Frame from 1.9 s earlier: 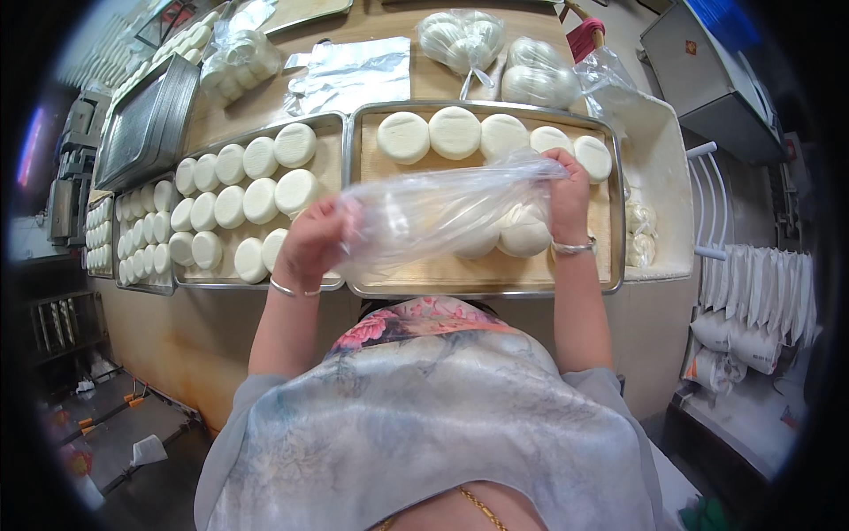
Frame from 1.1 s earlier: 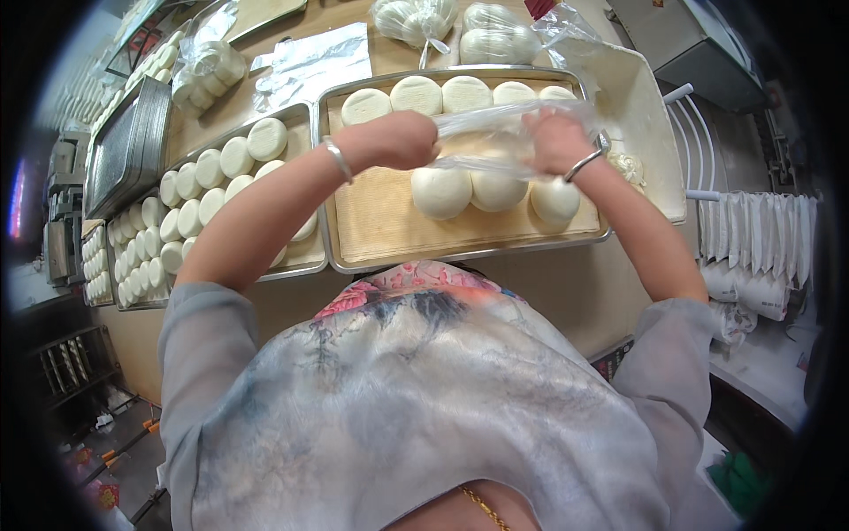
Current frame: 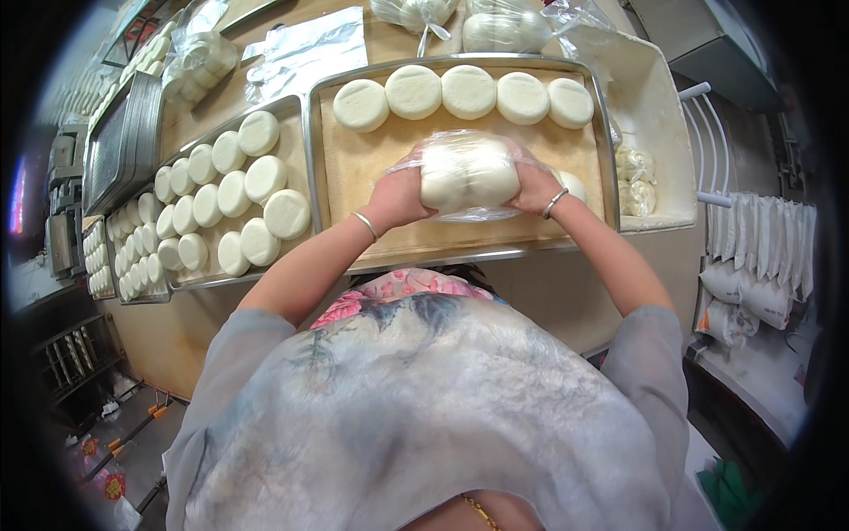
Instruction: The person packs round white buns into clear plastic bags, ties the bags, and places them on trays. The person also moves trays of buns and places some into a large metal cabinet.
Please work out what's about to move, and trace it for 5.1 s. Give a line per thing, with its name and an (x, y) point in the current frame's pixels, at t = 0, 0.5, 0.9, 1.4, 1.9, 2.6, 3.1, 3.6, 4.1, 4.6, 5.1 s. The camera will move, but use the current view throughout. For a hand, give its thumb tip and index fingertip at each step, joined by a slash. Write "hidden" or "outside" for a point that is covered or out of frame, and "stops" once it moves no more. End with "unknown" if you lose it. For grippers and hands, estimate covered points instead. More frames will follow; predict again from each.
clear plastic bag: (467, 173) (422, 184) (403, 169) (387, 184) (339, 185) (359, 184) (391, 187) (388, 190) (387, 178) outside outside
cluster of round white buns: (468, 174) (411, 184) (395, 189) (395, 189) (395, 189) (395, 189) (395, 189) (395, 189) (394, 180) outside outside
round white bun: (570, 187) (570, 187) (570, 187) (551, 117) (380, 193) hidden hidden hidden hidden hidden hidden
left hand: (435, 209)/(432, 157) (355, 175)/(364, 205) (263, 174)/(286, 179) (277, 196)/(314, 152) (264, 217)/(312, 168) (374, 172)/(417, 163) (327, 216)/(350, 219) (373, 195)/(390, 192) (349, 186)/(364, 172) (322, 210)/(334, 201) (325, 149)/(334, 147)
right hand: (500, 200)/(495, 147) (460, 178)/(461, 181) (568, 143)/(575, 113) (545, 171)/(576, 76) (437, 186)/(419, 127) (408, 215)/(387, 199) (465, 144)/(468, 150) (430, 159)/(428, 153) (390, 173)/(391, 187) outside (523, 9)/(521, 3)

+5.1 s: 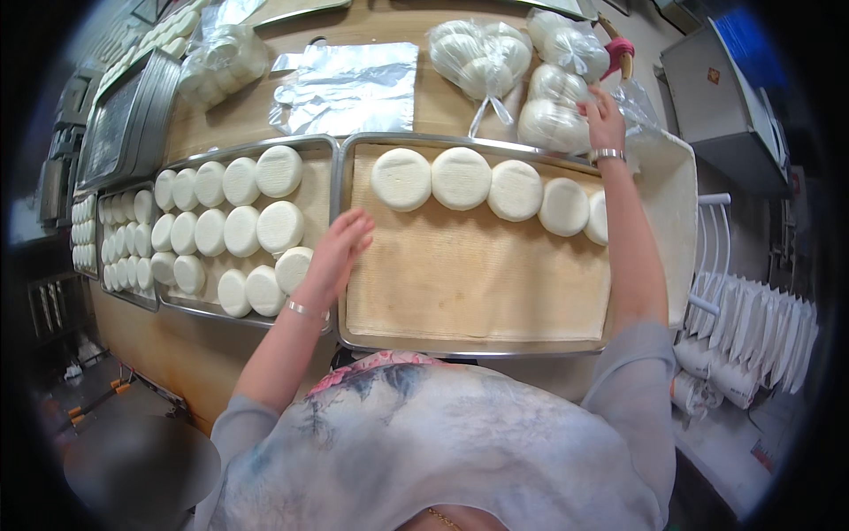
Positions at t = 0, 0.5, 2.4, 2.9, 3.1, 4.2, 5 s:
cluster of round white buns: (513, 190) (513, 190) (422, 290) stops
clear plastic bag: hidden hidden hidden hidden hidden (385, 104) (491, 265)
left hand: (357, 220)/(364, 215) (406, 175)/(393, 156) (360, 292)/(364, 272) (288, 183)/(290, 162) (294, 116)/(295, 97) (298, 111)/(301, 98) (437, 289)/(444, 293)
right hand: (588, 102)/(587, 93) (606, 213)/(604, 215) (533, 193)/(538, 159) (466, 130)/(467, 141) (346, 107)/(332, 94) (494, 111)/(486, 106) (574, 210)/(574, 203)

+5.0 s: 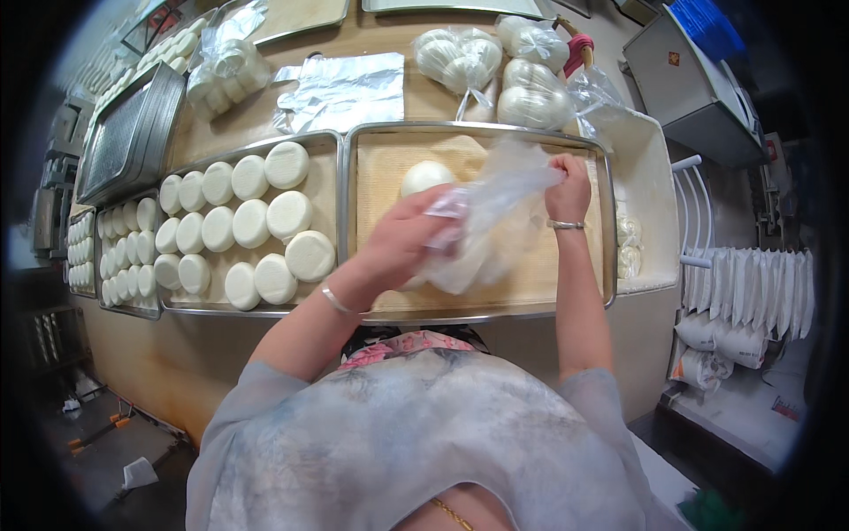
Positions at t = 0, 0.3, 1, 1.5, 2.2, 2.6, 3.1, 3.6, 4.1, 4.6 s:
cluster of round white buns: (438, 263) (438, 263) (438, 263) (438, 263) (428, 236) (435, 262) (422, 268) stops
round white bun: (427, 181) (427, 181) (427, 181) (427, 181) (427, 181) (427, 181) (427, 181) (442, 177) (481, 191) (476, 189)
clear plastic bag: (491, 212) (433, 265) (447, 231) (431, 258) (428, 234) (440, 258) (444, 257) (437, 260) (446, 270) (434, 279)
left hand: (450, 217)/(456, 219) (321, 201)/(334, 195) (389, 258)/(365, 246) (360, 299)/(353, 274) (403, 270)/(393, 236) (382, 243)/(382, 284) (339, 274)/(370, 274) (352, 290)/(384, 263) (359, 290)/(389, 263) (349, 293)/(384, 271)
right hand: (555, 169)/(554, 162) (541, 272)/(525, 279) (500, 249)/(507, 218) (497, 290)/(494, 255) (466, 260)/(458, 227) (484, 242)/(472, 258) (517, 157)/(506, 138) (453, 201)/(449, 151) (484, 222)/(495, 159) (483, 212)/(492, 147)

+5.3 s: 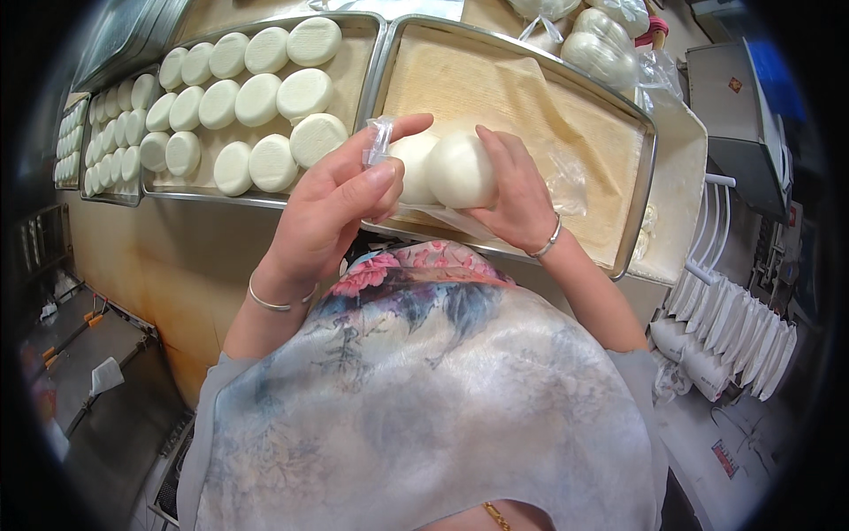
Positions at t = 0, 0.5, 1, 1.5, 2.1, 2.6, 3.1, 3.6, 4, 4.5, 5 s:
cluster of round white buns: (422, 173) (422, 173) (422, 173) (422, 173) (422, 173) (422, 173) (422, 173) (422, 173) (422, 173) (453, 165) (477, 34)
clear plastic bag: (471, 179) (483, 174) (470, 166) (459, 164) (474, 158) (450, 140) (457, 159) (449, 158) (443, 171) (448, 170) (482, 42)
left hand: (394, 167)/(423, 124) (389, 144)/(417, 105) (381, 154)/(419, 149) (390, 193)/(419, 167) (463, 177)/(475, 119) (466, 158)/(489, 115) (431, 144)/(427, 149) (380, 145)/(388, 161) (462, 147)/(477, 113) (392, 157)/(411, 161) (345, 143)/(361, 131)
right hand: (469, 201)/(483, 132) (481, 233)/(492, 180) (487, 172)/(493, 165) (484, 152)/(490, 152) (573, 149)/(582, 146) (475, 147)/(461, 167) (526, 138)/(523, 133) (526, 123)/(521, 130) (449, 163)/(459, 151) (499, 143)/(491, 141) (571, 5)/(565, 9)

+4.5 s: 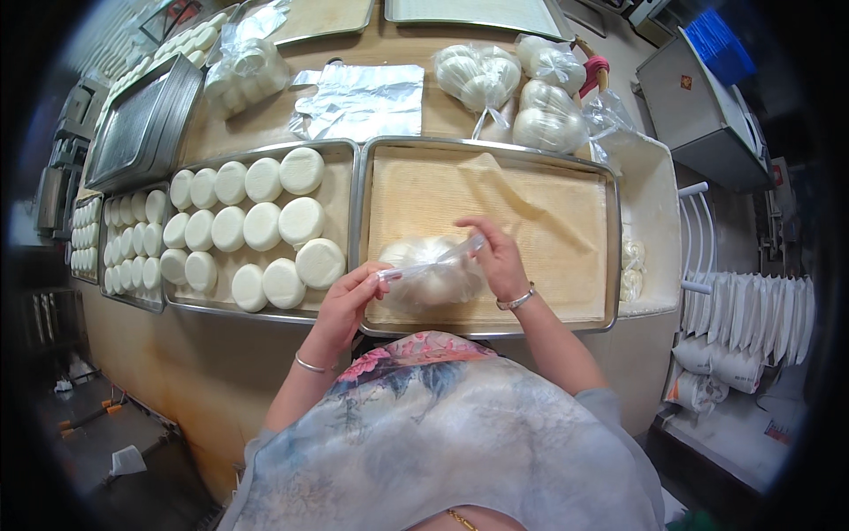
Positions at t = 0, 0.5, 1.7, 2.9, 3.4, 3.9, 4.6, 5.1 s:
cluster of round white buns: (428, 275) (426, 155) (425, 93) stops
clear plastic bag: (431, 273) (436, 155) (429, 85) stops
beige tray liner cloth: (491, 235) (491, 235) (516, 220) (128, 290) stops
metal tray of white buns: (260, 228) (260, 228) (260, 228) (247, 237) (259, 236) (260, 231) (246, 235) (280, 233)
row of three white buns: (283, 283) (283, 283) (283, 283) (304, 284) (328, 279) (328, 277) (320, 280) (328, 290)
pair of white buns: (188, 268) (188, 268) (188, 268) (189, 272) (205, 268) (209, 266) (186, 271) (191, 286)
left hand: (379, 277)/(394, 277) (340, 269)/(352, 256) (401, 281)/(405, 250) (213, 302)/(223, 308) (206, 302)/(200, 310) (199, 294)/(199, 303) (175, 302)/(176, 300) (185, 323)/(184, 320)
right hand: (466, 245)/(460, 244) (500, 101)/(495, 108) (590, 200)/(594, 197) (375, 293)/(369, 292) (391, 309)/(394, 307) (328, 269)/(330, 270) (376, 313)/(372, 319) (384, 325)/(384, 332)

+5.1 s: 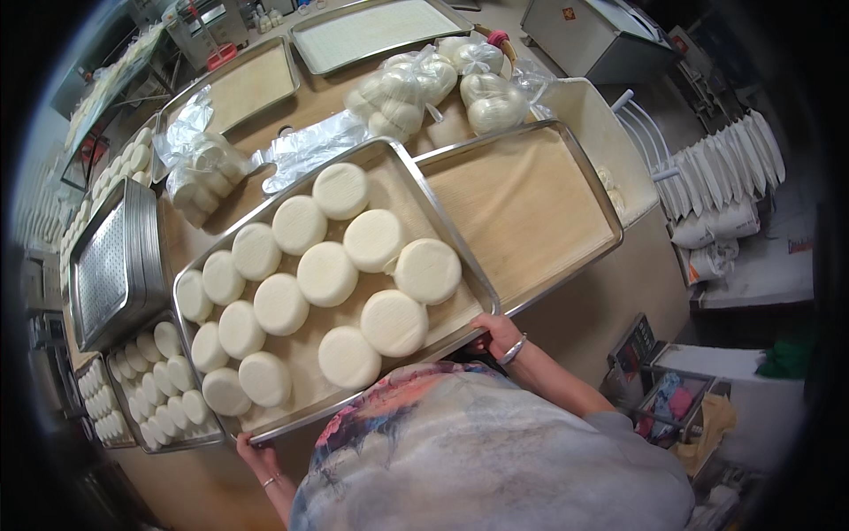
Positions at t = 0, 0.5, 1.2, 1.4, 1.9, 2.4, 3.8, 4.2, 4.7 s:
metal tray of white buns: (325, 285) (507, 216) (513, 223) (525, 219) stops
row of three white buns: (394, 321) (579, 250) (576, 246) (575, 243) (576, 241) (576, 232) (606, 240) hidden hidden
pair of white buns: (247, 385) (446, 274) (464, 285) (467, 282) (467, 282) (467, 282) (496, 283) (479, 271) (468, 261)
left hand: (250, 433)/(248, 431) (402, 345)/(401, 348) (432, 351)/(443, 361) (454, 325)/(454, 343) (559, 263)/(535, 260) (543, 253)/(524, 244) (451, 282)/(441, 288) (454, 267)/(442, 278) (448, 265)/(439, 279)
right hand: (471, 318)/(473, 325) (623, 258)/(626, 265) (619, 245)/(619, 253) (626, 231)/(629, 232) (600, 214)/(605, 194) (611, 216)/(623, 194) (499, 271)/(484, 251) (502, 253)/(492, 242) (507, 236)/(504, 229)

